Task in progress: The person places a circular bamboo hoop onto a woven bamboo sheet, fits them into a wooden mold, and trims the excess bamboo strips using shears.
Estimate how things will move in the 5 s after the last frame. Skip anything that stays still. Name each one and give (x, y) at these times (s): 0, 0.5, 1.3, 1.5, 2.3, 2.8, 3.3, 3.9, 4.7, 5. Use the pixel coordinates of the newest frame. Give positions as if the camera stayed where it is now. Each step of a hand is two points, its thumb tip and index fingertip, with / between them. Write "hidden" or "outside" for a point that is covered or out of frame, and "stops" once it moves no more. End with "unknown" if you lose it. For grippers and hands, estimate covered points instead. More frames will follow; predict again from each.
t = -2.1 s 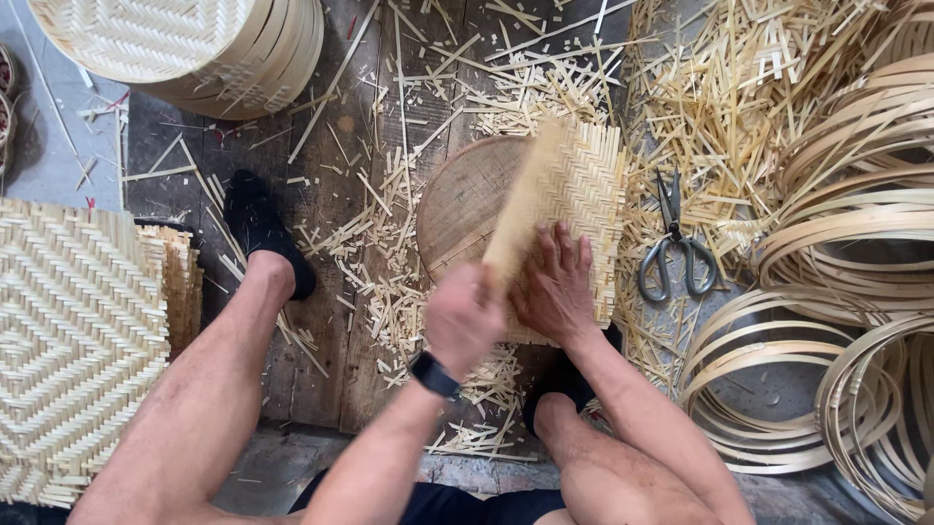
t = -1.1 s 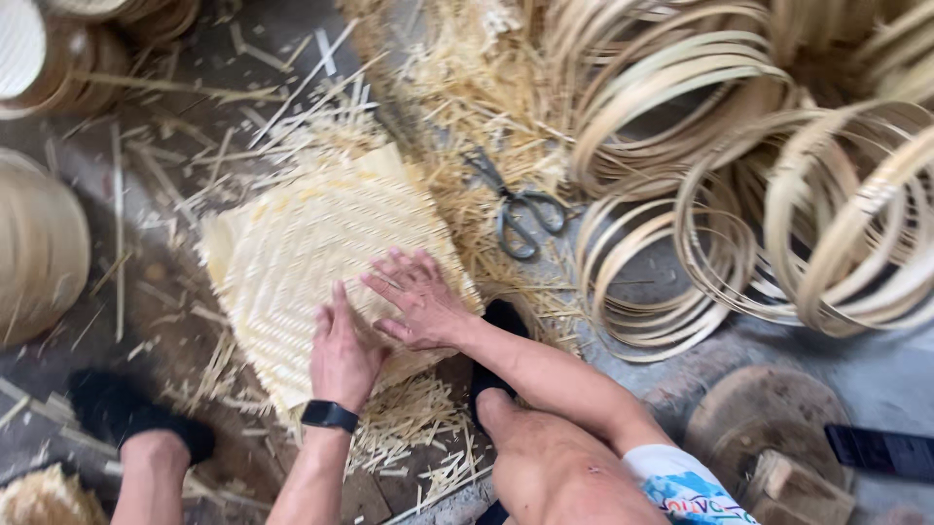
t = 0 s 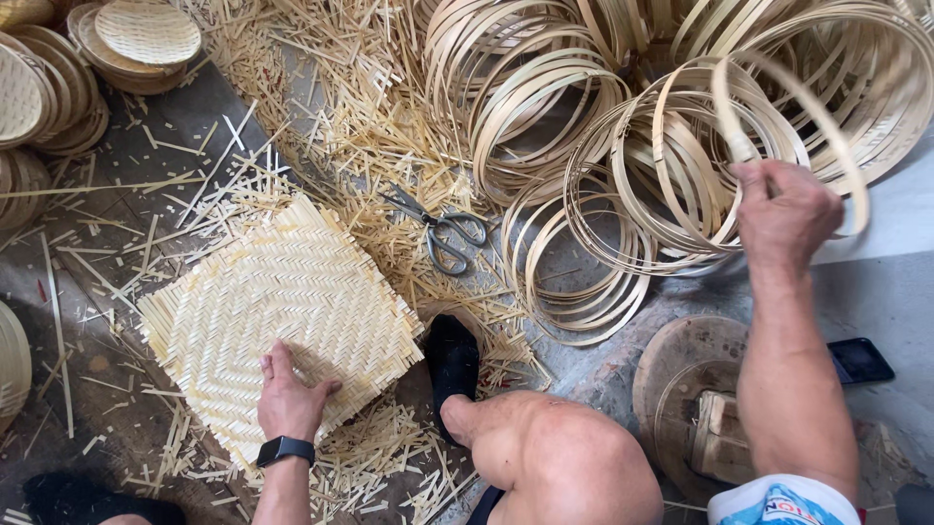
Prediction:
bamboo hoop: (791, 149) (336, 254) (271, 329) (275, 330) (286, 362) (247, 347) (276, 335) (280, 332) (288, 330) (267, 344)
left hand: (340, 382)/(275, 340) (189, 311)/(235, 291) (147, 392)/(177, 399) (151, 393)/(180, 397) (167, 402)/(195, 412) (139, 417)/(168, 410) (220, 400)/(192, 386) (223, 396)/(202, 391) (227, 397)/(214, 395) (212, 379)/(172, 379)
right hand: (741, 169)/(741, 171) (417, 370)/(416, 342) (330, 198)/(367, 225) (338, 196)/(373, 222) (325, 239)/(340, 265) (330, 264)/(335, 264) (354, 279)/(342, 257) (354, 273)/(352, 262) (362, 270)/(364, 264) (321, 320)/(314, 285)

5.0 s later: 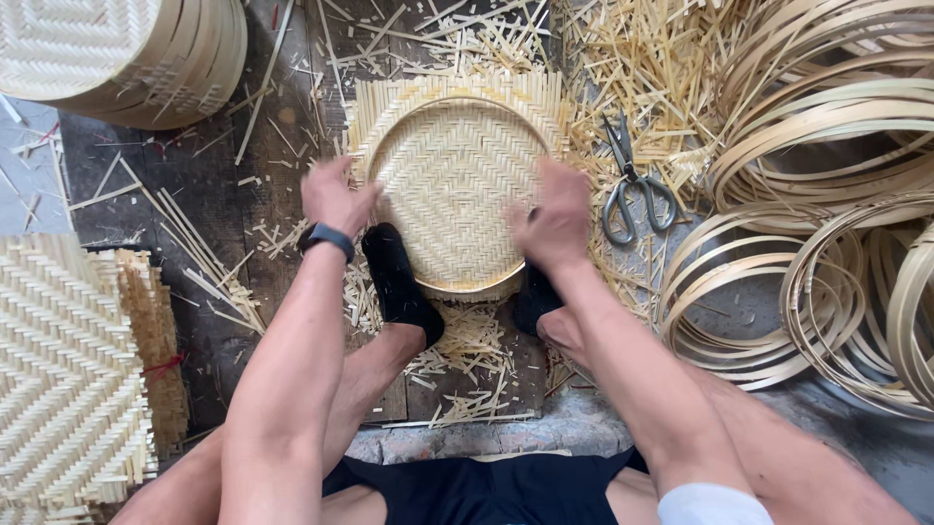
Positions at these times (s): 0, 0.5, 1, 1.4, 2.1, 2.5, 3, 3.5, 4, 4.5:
woven bamboo sheet: (460, 187) (474, 160) (474, 156) (472, 175) (472, 187) (463, 198) (453, 199) (453, 199) (476, 150) (479, 209)
bamboo hoop: (457, 194) (476, 187) (474, 181) (470, 189) (470, 197) (462, 202) (453, 202) (453, 202) (481, 145) (480, 211)
left hand: (379, 190)/(348, 166) (470, 100)/(472, 101) (472, 83)/(464, 97) (477, 86)/(464, 106) (478, 91)/(462, 116) (406, 120)/(403, 141) (346, 163)/(341, 167) (340, 190)/(338, 199) (345, 123)/(366, 123) (402, 189)/(363, 176)
right hand: (514, 205)/(536, 169) (431, 282)/(433, 235) (488, 97)/(485, 97) (536, 115)/(534, 148) (531, 112)/(520, 151) (531, 118)/(523, 149) (569, 140)/(575, 152) (584, 211)/(591, 211) (643, 147)/(589, 145) (567, 188)/(588, 167)

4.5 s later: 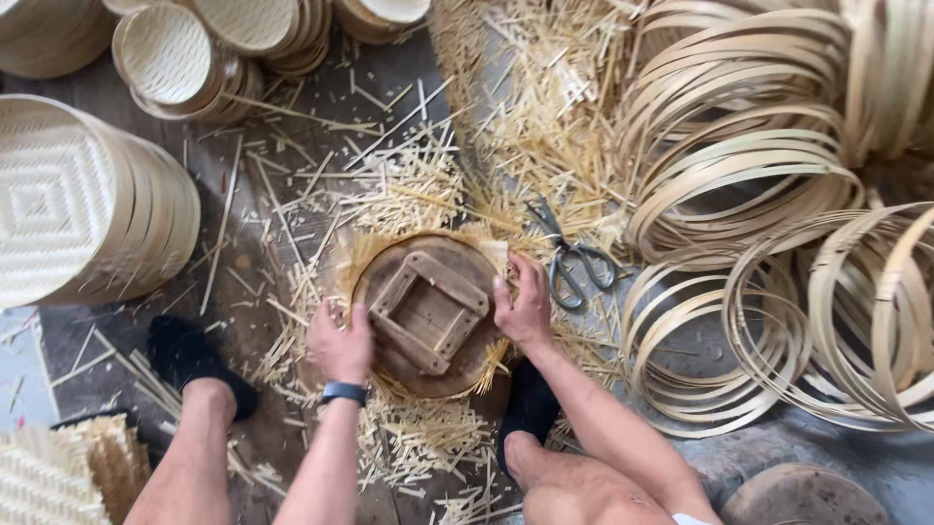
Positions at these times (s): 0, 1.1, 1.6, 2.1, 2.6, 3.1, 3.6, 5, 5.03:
woven bamboo sheet: (429, 311) (426, 317) (418, 311) (417, 310) (421, 313) (411, 319) (423, 315) (416, 320) (416, 320)
bamboo hoop: (429, 314) (424, 323) (417, 311) (416, 310) (420, 315) (411, 320) (423, 318) stops
round wooden mold: (429, 314) (424, 321) (416, 309) (416, 309) (420, 312) (411, 319) (423, 317) stops
metal shears: (565, 249) (564, 253) (555, 318) (523, 297) (515, 279) (525, 286) (520, 279) stops
left hand: (360, 308)/(327, 301) (438, 303)/(401, 267) (464, 339)/(457, 280) (464, 340)/(456, 281) (451, 355)/(465, 300) (479, 312)/(422, 293) (477, 346)/(442, 297) (447, 365)/(430, 306) (452, 353)/(421, 300)
right hand: (499, 279)/(515, 256) (574, 296)/(590, 267) (545, 338)/(567, 336) (528, 311)/(551, 312) (513, 291)/(540, 274) (534, 299)/(552, 283) (537, 285)/(550, 283) (536, 278)/(539, 277) (533, 279)/(539, 276)

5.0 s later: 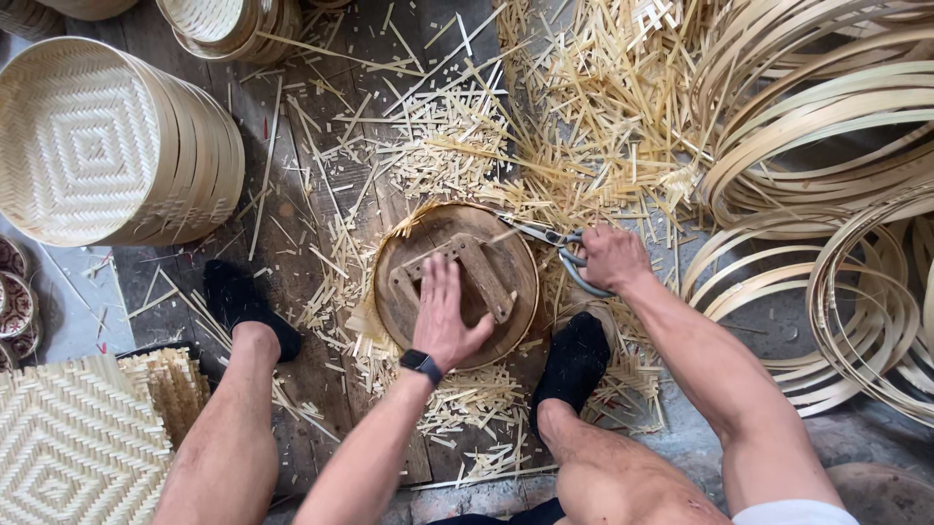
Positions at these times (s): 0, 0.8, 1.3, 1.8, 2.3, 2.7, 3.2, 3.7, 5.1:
metal shears: (563, 242) (519, 227) (517, 225) (515, 231) (519, 233) (528, 233) (521, 232) (519, 234) (583, 205)
left hand: (488, 320)/(458, 263) (500, 313)/(456, 248) (481, 329)/(471, 257) (494, 272)/(435, 254) (496, 297)/(446, 253) (495, 317)/(460, 257) (480, 340)/(469, 270) (461, 351)/(477, 282) (498, 323)/(462, 254)
right hand: (583, 246)/(590, 243) (545, 245)/(558, 222) (542, 237)/(553, 221) (526, 242)/(550, 220) (541, 258)/(557, 226) (543, 248)/(564, 227) (543, 239)/(560, 226) (538, 242)/(559, 225) (589, 224)/(608, 230)

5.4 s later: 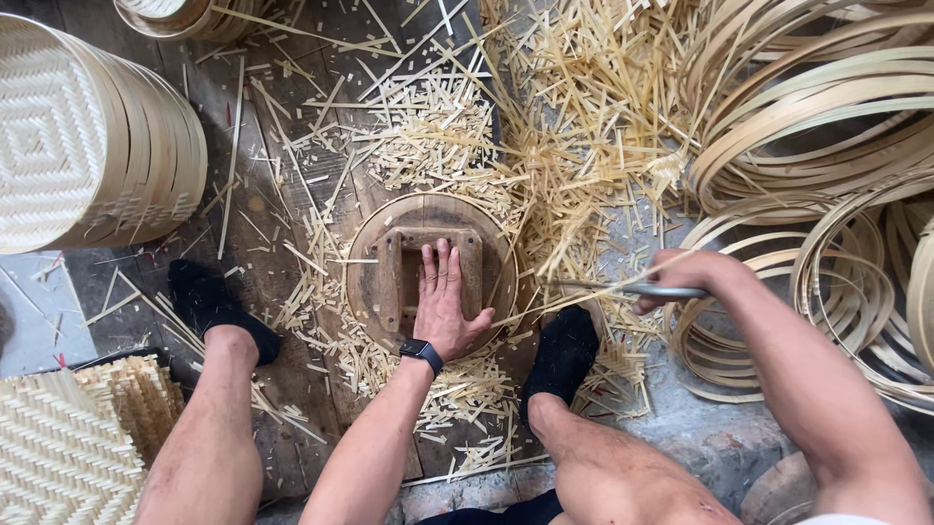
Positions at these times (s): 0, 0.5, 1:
metal shears: (635, 289) (594, 184) (592, 200)
left hand: (489, 314)/(450, 247) (446, 246)/(437, 226) (488, 219)/(474, 214)
right hand: (637, 311)/(651, 303) (594, 213)/(610, 209) (506, 280)/(514, 280)

